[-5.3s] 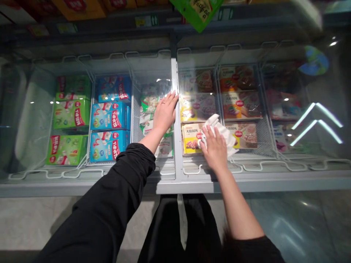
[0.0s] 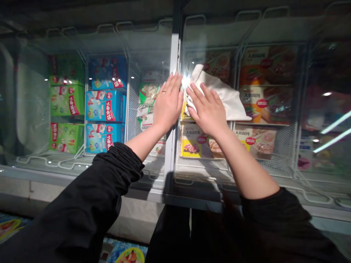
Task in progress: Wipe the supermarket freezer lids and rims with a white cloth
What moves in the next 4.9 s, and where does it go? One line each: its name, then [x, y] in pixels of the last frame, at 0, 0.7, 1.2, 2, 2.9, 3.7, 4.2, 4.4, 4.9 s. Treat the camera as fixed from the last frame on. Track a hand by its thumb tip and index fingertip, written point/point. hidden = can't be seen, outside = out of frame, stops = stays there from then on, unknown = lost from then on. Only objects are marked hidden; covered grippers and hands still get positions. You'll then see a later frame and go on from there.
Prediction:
white cloth: [215, 95] [338, 155] [246, 163] [258, 173] [265, 176] [342, 188] outside outside [272, 164]
left hand: [183, 91]/[184, 76] [178, 86]/[174, 76] [193, 150]/[198, 134] [188, 158]/[201, 143] [188, 156]/[200, 141] [220, 161]/[224, 143] [249, 162]/[260, 146] [247, 162]/[257, 145] [246, 164]/[255, 148]
right hand: [189, 109]/[185, 90] [299, 146]/[316, 124] [221, 173]/[219, 156] [228, 173]/[234, 155] [234, 182]/[237, 164] [297, 185]/[315, 168] [335, 187]/[346, 168] outside [258, 180]/[250, 163]

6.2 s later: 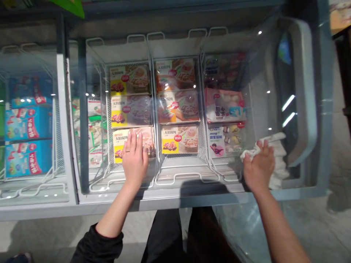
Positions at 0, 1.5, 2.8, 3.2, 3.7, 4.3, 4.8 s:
white cloth: [268, 158] [272, 146] [213, 147] [265, 153] [191, 145] [216, 125] [192, 160]
left hand: [143, 150]/[141, 133] [207, 151]/[219, 134] [227, 154]/[227, 138] [275, 167]/[283, 154] [204, 149]/[197, 133] [225, 134]/[223, 116] [204, 166]/[198, 149]
right hand: [243, 152]/[258, 141] [242, 154]/[245, 136] [304, 135]/[313, 118] [304, 136]/[311, 120] [304, 135]/[324, 121] [300, 136]/[306, 119] [300, 135]/[299, 120]

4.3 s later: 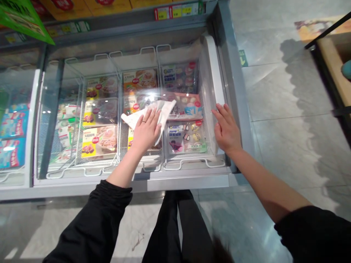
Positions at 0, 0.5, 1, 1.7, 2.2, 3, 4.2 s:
white cloth: [149, 117] [128, 148] [163, 119] [160, 136] [168, 134] [172, 135] [168, 73]
left hand: [158, 124]/[157, 110] [140, 154]/[139, 140] [173, 128]/[176, 114] [166, 143]/[170, 131] [177, 137]/[173, 122] [181, 141]/[183, 128] [179, 76]/[176, 64]
right hand: [218, 124]/[211, 108] [217, 123]/[210, 110] [218, 124]/[210, 110] [218, 125]/[215, 107] [216, 125]/[226, 104] [217, 126]/[223, 103] [212, 78]/[210, 56]

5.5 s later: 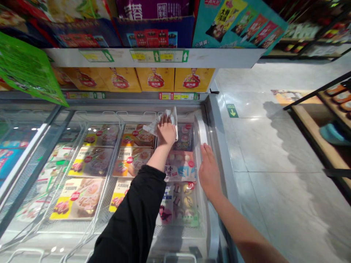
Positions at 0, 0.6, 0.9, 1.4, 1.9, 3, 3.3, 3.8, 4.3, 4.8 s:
white cloth: [163, 123] [178, 160] [182, 137] [205, 171] [196, 132] [228, 162] [215, 132] [214, 162] [212, 174] [220, 228]
left hand: [174, 127]/[171, 119] [186, 165]/[189, 154] [193, 129]/[194, 123] [221, 187]/[225, 176] [207, 137]/[209, 124] [228, 176]/[227, 156] [216, 197]/[217, 175] [212, 196]/[212, 175] [210, 195]/[213, 176] [198, 215]/[208, 194]
right hand: [205, 161]/[201, 144] [204, 162]/[201, 144] [208, 160]/[206, 145] [234, 171]/[228, 158] [231, 178]/[227, 163] [225, 160]/[222, 154] [218, 135]/[211, 129] [211, 177]/[201, 165] [214, 185]/[204, 177] [221, 235]/[213, 222]

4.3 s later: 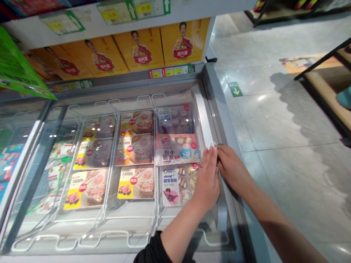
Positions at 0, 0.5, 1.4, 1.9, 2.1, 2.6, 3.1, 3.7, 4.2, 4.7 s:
white cloth: [216, 148] [228, 201] [199, 241] [210, 240] [187, 229] [168, 232] [204, 229] [183, 220] [132, 212] [180, 210]
left hand: [215, 170]/[216, 149] [203, 191]/[212, 168] [169, 258]/[183, 240] [168, 258]/[179, 241] [164, 256]/[172, 236] [168, 239]/[172, 217] [209, 242]/[210, 216] [194, 233]/[186, 208] [146, 216]/[136, 197] [182, 225]/[181, 201]
right hand: [218, 159]/[207, 153] [230, 208]/[220, 196] [198, 262]/[188, 242] [198, 254]/[202, 231] [177, 254]/[177, 230] [209, 242]/[199, 222] [229, 238]/[225, 217] [223, 237]/[218, 218] [224, 238]/[219, 218] [213, 233]/[209, 217]

